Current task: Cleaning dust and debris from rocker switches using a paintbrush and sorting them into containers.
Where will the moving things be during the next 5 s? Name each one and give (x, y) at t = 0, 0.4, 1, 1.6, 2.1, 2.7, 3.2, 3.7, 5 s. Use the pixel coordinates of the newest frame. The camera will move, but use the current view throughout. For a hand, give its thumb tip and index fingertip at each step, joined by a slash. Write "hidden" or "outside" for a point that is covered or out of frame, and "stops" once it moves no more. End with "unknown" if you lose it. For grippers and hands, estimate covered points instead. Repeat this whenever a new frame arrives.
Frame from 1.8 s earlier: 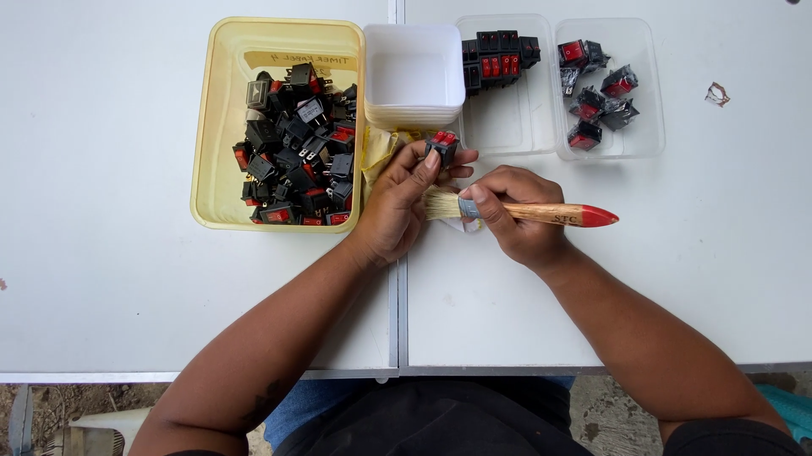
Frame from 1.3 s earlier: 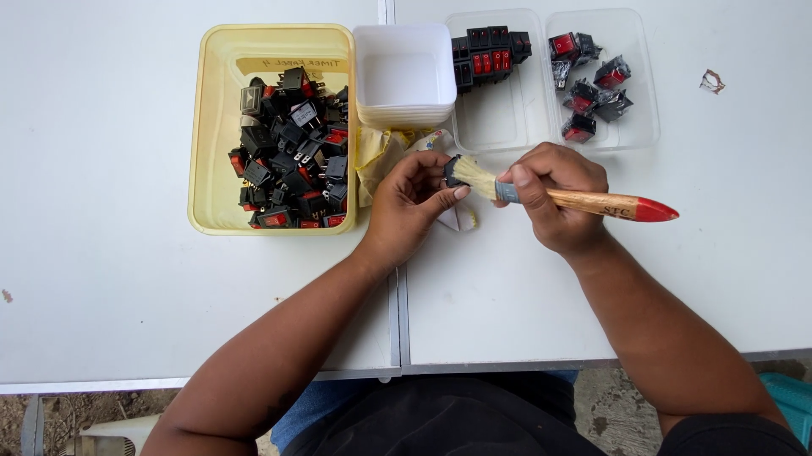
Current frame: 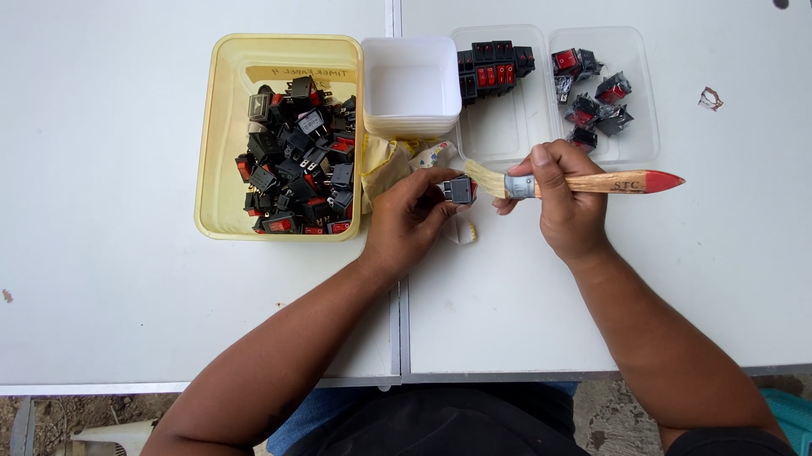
wooden paintbrush with red tip: (577, 184) (600, 172) (603, 179) (609, 179) (584, 177) (612, 176) (526, 198) (564, 122) (546, 79)
black and red rocker switch: (459, 190) (467, 195) (475, 205) (464, 188) (464, 192) (460, 186) (449, 196) (510, 128) (515, 88)
left hand: (456, 201)/(455, 171) (459, 205)/(460, 175) (472, 219)/(471, 187) (466, 205)/(462, 174) (465, 207)/(462, 177) (466, 207)/(461, 179) (465, 211)/(458, 182) (444, 200)/(451, 183) (438, 211)/(450, 187)
right hand: (551, 146)/(525, 175) (583, 137)/(545, 156) (584, 144)/(545, 161) (589, 144)/(543, 175) (559, 147)/(528, 182) (578, 145)/(545, 183) (473, 203)/(480, 168) (513, 140)/(538, 110) (510, 100)/(532, 73)

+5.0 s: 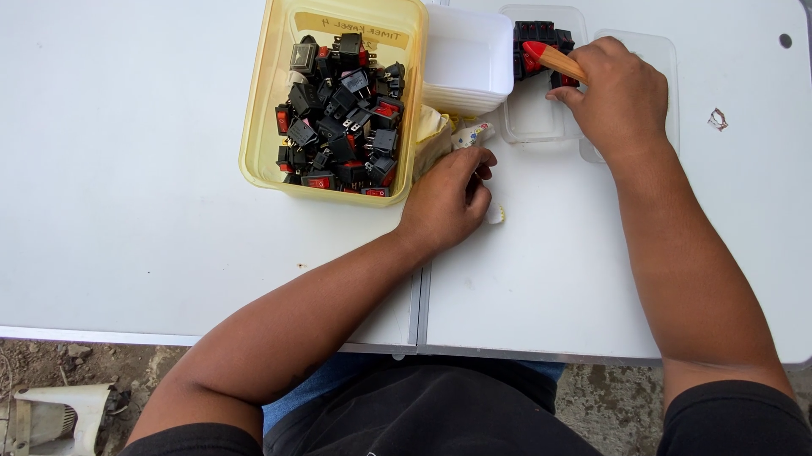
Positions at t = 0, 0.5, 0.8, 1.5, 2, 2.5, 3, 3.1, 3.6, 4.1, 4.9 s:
wooden paintbrush with red tip: (586, 76) (589, 80) (600, 72) (606, 69) (596, 80) (388, 43) (371, 55) (382, 43) (613, 141) (601, 157) (665, 153)
black and red double rocker switch with white label: (351, 48) (351, 48) (351, 48) (351, 48) (351, 48) hidden hidden hidden (545, 159) (510, 179) (500, 170)
left hand: (475, 191)/(490, 168) (477, 192)/(490, 171) (477, 193)/(490, 172) (475, 194)/(490, 171) (478, 193)/(493, 171) (479, 201)/(493, 180) (478, 199)/(493, 176) (478, 199)/(493, 176) (509, 197)/(502, 146) (505, 192)/(516, 155) (498, 184)/(501, 150)
right hand: (547, 92)/(574, 68) (534, 89)/(573, 83) (559, 86)/(582, 65) (562, 90)/(600, 73) (569, 72)/(577, 78) (399, 47)/(390, 63) (378, 55)/(362, 52) (374, 63)/(362, 38) (553, 167)/(546, 147) (560, 159)/(545, 152) (613, 157)/(644, 150)

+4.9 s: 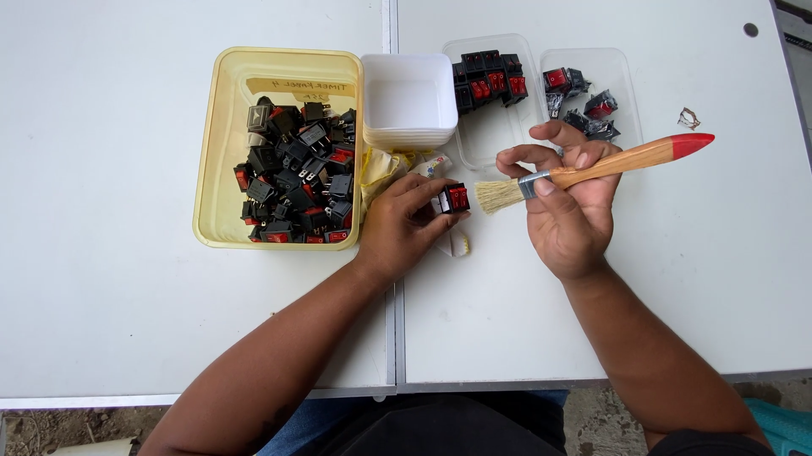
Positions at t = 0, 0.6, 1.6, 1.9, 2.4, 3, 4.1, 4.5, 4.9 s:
wooden paintbrush with red tip: (594, 170) (579, 155) (562, 177) (551, 182) (528, 210) (541, 212) (521, 213) (515, 224) (550, 206)
right hand: (545, 179)/(574, 169) (520, 174)/(537, 157) (500, 194)/(511, 181) (494, 203)/(501, 191) (485, 206)/(487, 198) (486, 211)/(487, 202) (480, 213)/(480, 199) (474, 223)/(471, 213) (490, 210)/(488, 200)

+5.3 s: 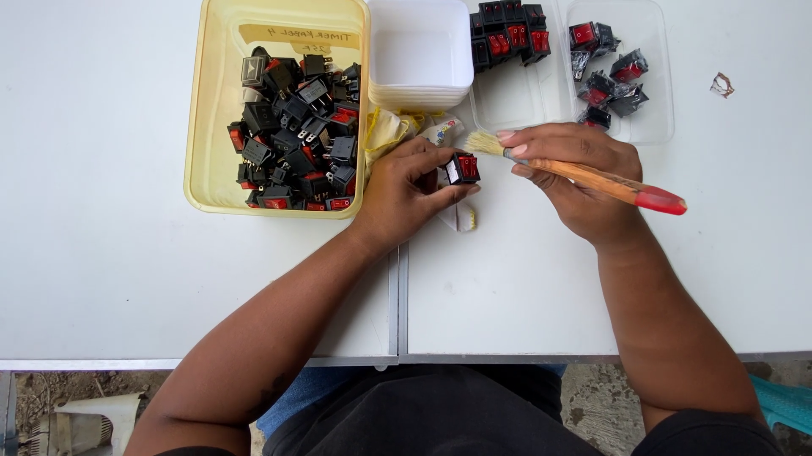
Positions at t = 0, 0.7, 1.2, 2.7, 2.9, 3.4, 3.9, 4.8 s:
wooden paintbrush with red tip: (571, 172) (578, 175) (551, 182) (586, 152) (543, 172) (579, 162) (533, 190) (603, 150)
right hand: (509, 168)/(508, 160) (511, 177)/(511, 168) (497, 184)/(494, 178) (516, 168)/(512, 159) (502, 172)/(498, 164) (511, 168)/(511, 154) (493, 190)/(487, 177) (530, 160)/(531, 145)

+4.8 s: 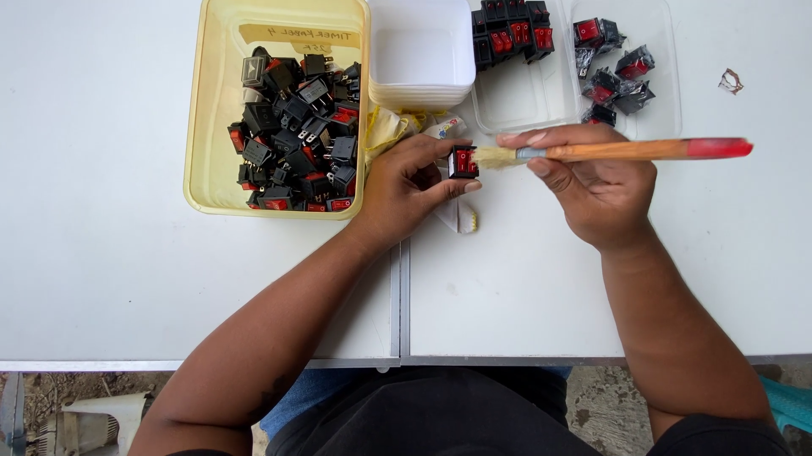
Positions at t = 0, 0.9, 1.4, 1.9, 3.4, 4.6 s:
wooden paintbrush with red tip: (606, 151) (583, 178) (600, 166) (576, 129) (611, 136) (593, 183)
black and red double rocker switch with white label: (462, 162) (459, 161) (454, 156) (453, 152) (452, 144) (446, 136)
left hand: (469, 181)/(457, 138) (470, 182)/(458, 139) (466, 179)/(454, 136) (462, 167)/(460, 123) (463, 163)/(452, 115) (448, 157)/(440, 121)
right hand: (531, 162)/(532, 147) (519, 173)/(524, 160) (520, 184)/(521, 170) (541, 139)/(534, 129) (557, 141)/(558, 129) (527, 182)/(530, 169)

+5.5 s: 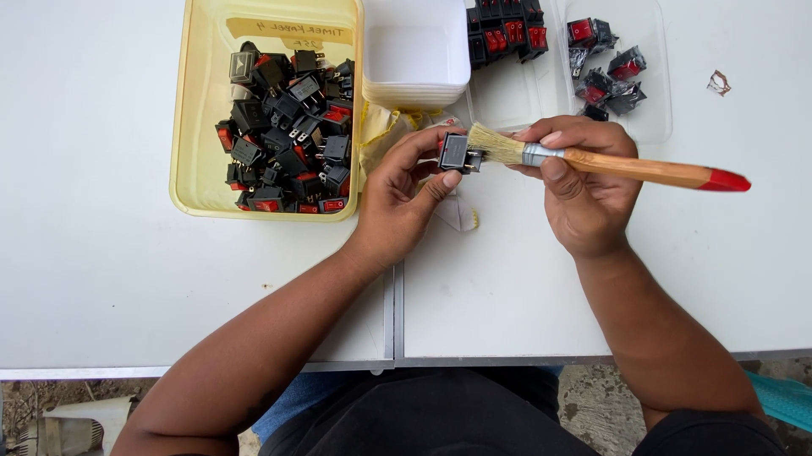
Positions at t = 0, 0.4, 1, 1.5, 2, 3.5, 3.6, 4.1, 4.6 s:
wooden paintbrush with red tip: (604, 163) (576, 151) (591, 122) (640, 117) (603, 151) (678, 127) (667, 137) (610, 174) (600, 140)
black and red double rocker switch with white label: (457, 152) (456, 155) (468, 160) (474, 165) (477, 176) (479, 171) (474, 163) (464, 150) (456, 144)
left hand: (458, 175)/(458, 135) (458, 176)/(454, 126) (473, 178)/(467, 127) (464, 178)/(467, 139) (470, 190)/(471, 148) (468, 192)/(473, 150) (466, 186)/(465, 146) (460, 178)/(447, 148) (465, 167)/(451, 147)
right hand: (560, 155)/(566, 136) (544, 152)/(540, 141) (563, 117)/(555, 113) (607, 109)/(605, 105) (560, 157)/(564, 138) (639, 137)/(628, 124) (621, 148)/(615, 133) (549, 167)/(551, 153) (568, 128)/(557, 118)

